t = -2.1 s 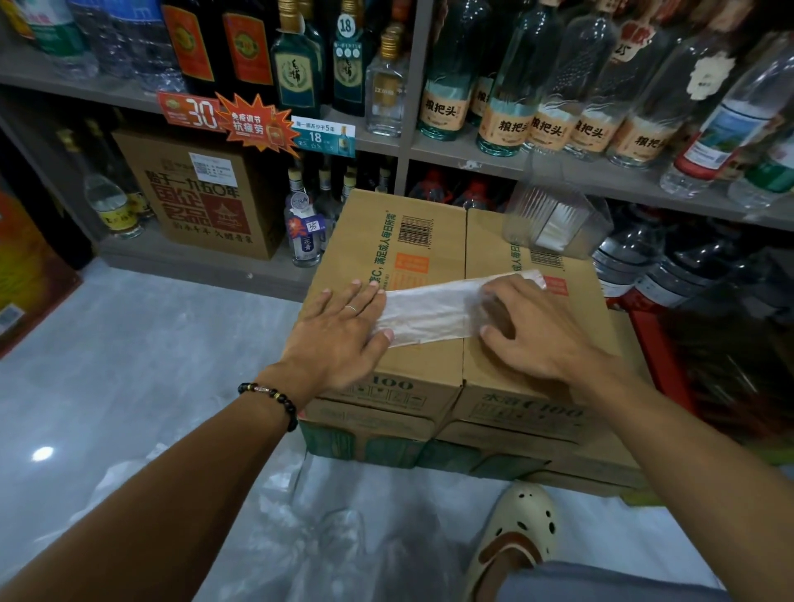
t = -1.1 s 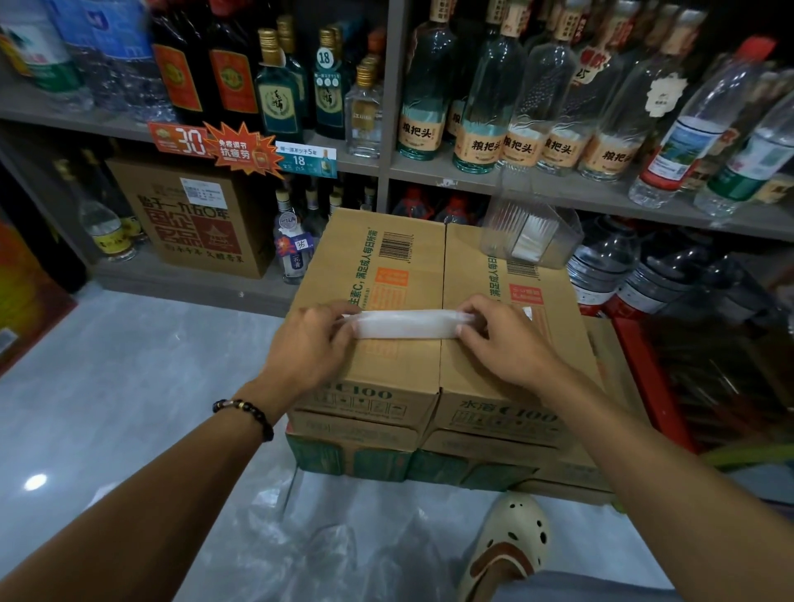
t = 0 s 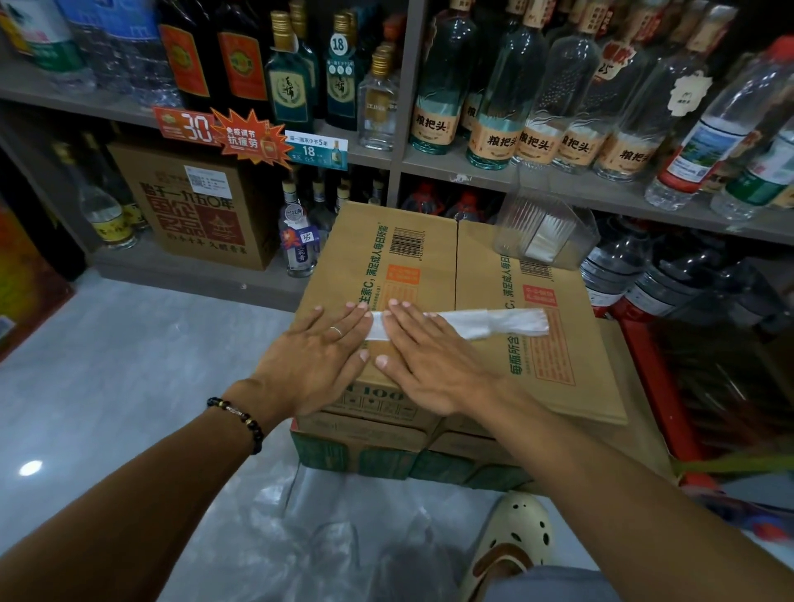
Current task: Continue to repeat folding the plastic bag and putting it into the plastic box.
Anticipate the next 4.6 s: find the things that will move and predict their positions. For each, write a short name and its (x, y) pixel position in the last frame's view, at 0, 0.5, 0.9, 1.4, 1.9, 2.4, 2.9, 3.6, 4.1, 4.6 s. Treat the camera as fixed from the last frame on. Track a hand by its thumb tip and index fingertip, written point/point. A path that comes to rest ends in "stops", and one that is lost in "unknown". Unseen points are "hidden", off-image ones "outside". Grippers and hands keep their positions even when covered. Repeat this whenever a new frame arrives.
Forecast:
thin translucent plastic bag: (449, 324) (427, 326) (399, 317) (391, 315) (434, 316) (399, 337) (410, 345) (421, 348) (421, 339) (377, 331)
left hand: (363, 350)/(361, 317) (366, 348)/(368, 313) (366, 400)/(349, 368) (365, 393)/(360, 341) (386, 415)/(401, 339) (365, 401)/(365, 333) (400, 364)/(391, 303) (407, 364)/(408, 319) (407, 364)/(402, 320) (469, 365)/(450, 319)
right hand: (380, 355)/(386, 307) (466, 349)/(472, 304) (449, 356)/(455, 310) (403, 355)/(389, 351) (441, 335)/(431, 336) (418, 328)/(411, 345) (418, 327)/(411, 341) (425, 329)/(420, 318) (438, 356)/(448, 306) (431, 387)/(439, 321)

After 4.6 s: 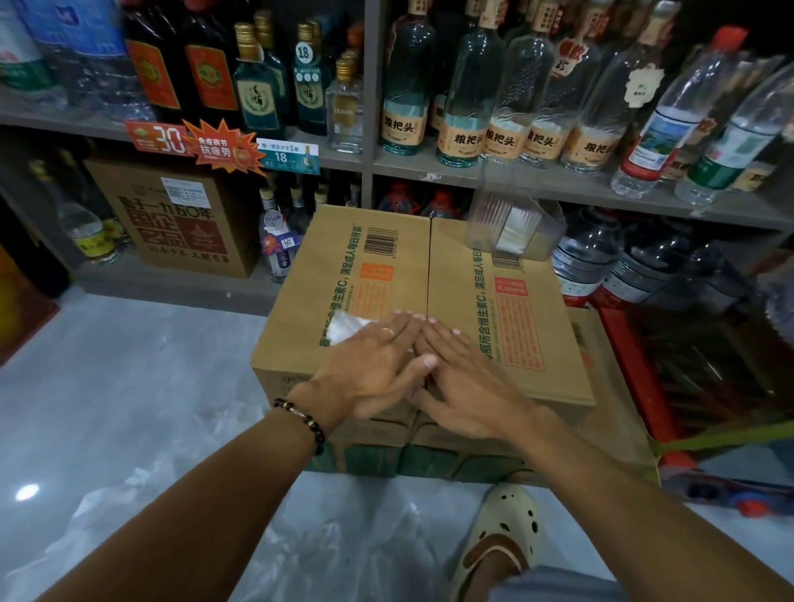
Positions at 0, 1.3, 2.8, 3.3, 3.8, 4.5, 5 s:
thin translucent plastic bag: (347, 328) (362, 332) (366, 349) (347, 349) (311, 380) (447, 285) (574, 214)
left hand: (436, 355)/(420, 313) (355, 393)/(359, 350) (368, 380)/(360, 328) (310, 400)/(311, 368) (293, 383)/(292, 399) (395, 288)/(393, 289) (510, 223)/(505, 188)
right hand: (402, 379)/(409, 315) (399, 333)/(390, 330) (357, 384)/(367, 317) (363, 403)/(362, 319) (338, 431)/(325, 342) (459, 284)/(455, 292) (584, 215)/(581, 223)

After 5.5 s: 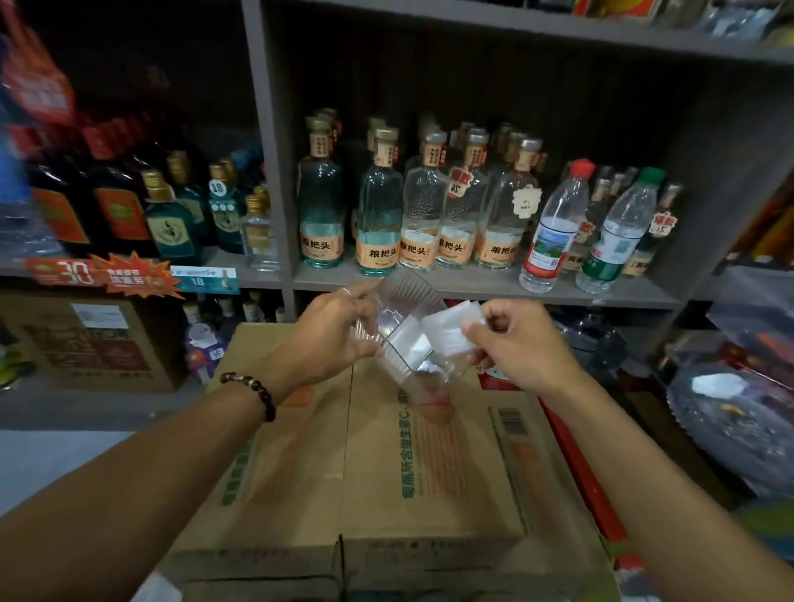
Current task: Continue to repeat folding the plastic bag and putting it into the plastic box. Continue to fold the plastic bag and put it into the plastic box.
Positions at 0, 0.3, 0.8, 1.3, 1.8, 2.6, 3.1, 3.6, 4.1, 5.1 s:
thin translucent plastic bag: (452, 328) (418, 324) (398, 341) (406, 366) hidden hidden hidden hidden hidden hidden
clear ribbed plastic box: (412, 330) (400, 326) (395, 325) (408, 331) (419, 351) (432, 325) stops
left hand: (383, 355)/(375, 342) (357, 349)/(343, 338) (341, 359)/(318, 336) (360, 380)/(343, 355) (387, 402)/(362, 369) (419, 321)/(402, 316) (368, 381)/(362, 379) outside outside outside
right hand: (468, 328)/(465, 335) (440, 317)/(438, 328) (445, 334)/(438, 291) (391, 459)/(409, 419) (362, 489)/(452, 479) (428, 380)/(433, 363) (397, 407)/(408, 388) outside/(204, 566) outside outside

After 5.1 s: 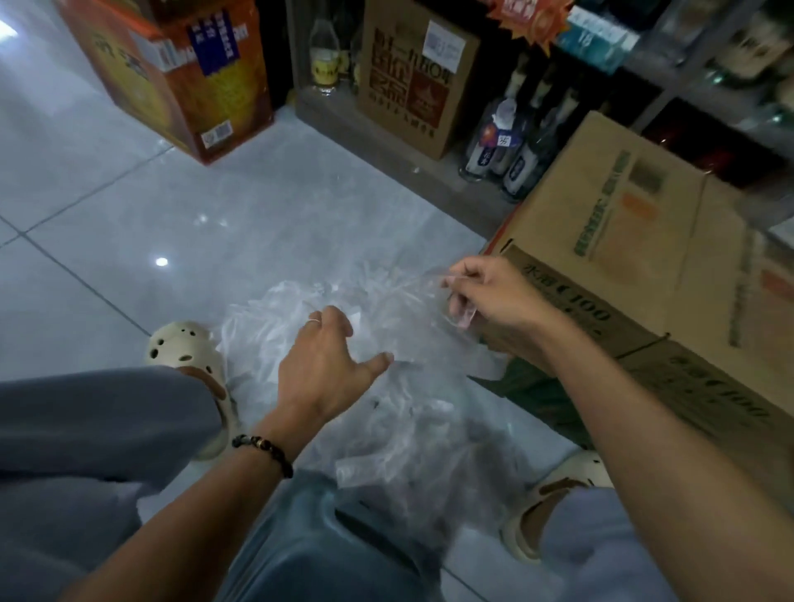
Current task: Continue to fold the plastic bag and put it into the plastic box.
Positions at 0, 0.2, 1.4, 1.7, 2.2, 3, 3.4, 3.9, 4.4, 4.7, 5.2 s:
thin translucent plastic bag: (428, 325) (479, 323) (620, 343) (644, 319) (645, 282) (681, 218) (643, 205) (645, 205) (627, 217) (655, 212) (671, 221)
left hand: (393, 348)/(351, 328) (452, 340)/(421, 285) (678, 187)/(626, 231) (646, 220)/(614, 234) (638, 193)/(594, 208) (724, 116)/(740, 117) (685, 110)/(697, 108) (600, 109)/(605, 126) (595, 131)/(571, 126) (656, 248)/(610, 193) (571, 226)/(583, 212)
right hand: (447, 278)/(446, 295) (499, 260)/(481, 275) (652, 247)/(648, 264) (729, 217)/(709, 229) (764, 185)/(757, 165) (705, 287)/(713, 272) (657, 266)/(697, 216) (790, 218)/(781, 216) (768, 212)/(755, 222) (660, 248)/(675, 241) (788, 266)/(786, 260)

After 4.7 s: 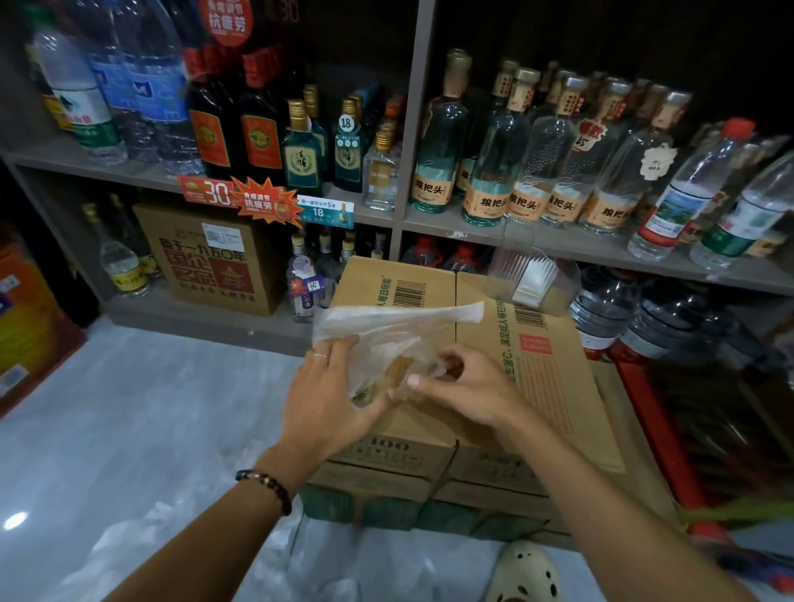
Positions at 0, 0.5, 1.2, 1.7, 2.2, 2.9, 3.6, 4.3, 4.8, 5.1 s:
thin translucent plastic bag: (391, 348) (413, 345) (400, 364) (414, 369) (411, 372) (393, 383) (402, 379) (411, 376) stops
left hand: (395, 384)/(357, 340) (342, 378)/(347, 361) (378, 442)/(370, 401) (391, 431)/(380, 396) (391, 458)/(385, 376) (344, 476)/(362, 393) (375, 395)/(375, 358) (372, 397)/(373, 350) (373, 400)/(374, 354) (385, 424)/(370, 386)
right hand: (406, 377)/(423, 359) (507, 347)/(500, 345) (408, 373)/(407, 338) (456, 358)/(460, 328) (442, 408)/(436, 416) (406, 359)/(413, 363) (399, 352)/(409, 352) (442, 361)/(449, 323) (450, 390)/(445, 386) (451, 385)/(451, 390)

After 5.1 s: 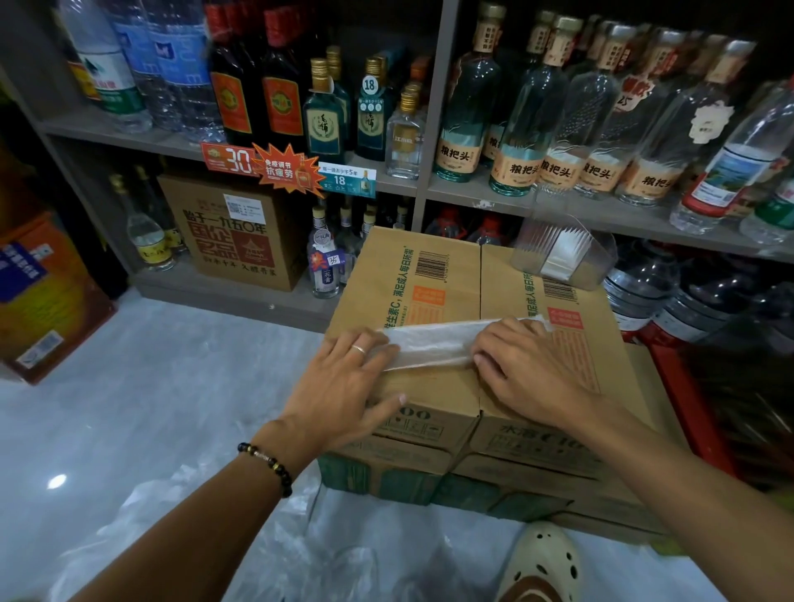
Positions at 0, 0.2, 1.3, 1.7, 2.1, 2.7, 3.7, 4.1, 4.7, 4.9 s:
thin translucent plastic bag: (434, 344) (429, 348) (428, 342) (452, 338) (428, 341) (436, 341) (451, 345) (436, 358) (445, 365) (448, 363)
left hand: (406, 390)/(391, 354) (382, 370)/(380, 366) (390, 369)/(382, 323) (385, 369)/(377, 330) (395, 370)/(378, 327) (381, 386)/(377, 385) (422, 412)/(427, 345) (404, 399)/(383, 352) (427, 386)/(417, 336) (423, 386)/(416, 337)
right hand: (475, 354)/(475, 360) (464, 368)/(467, 365) (480, 312)/(481, 313) (397, 381)/(393, 331) (463, 367)/(462, 316) (429, 377)/(427, 357) (475, 343)/(469, 353) (457, 348)/(451, 361) (458, 347)/(449, 355) (485, 325)/(473, 326)

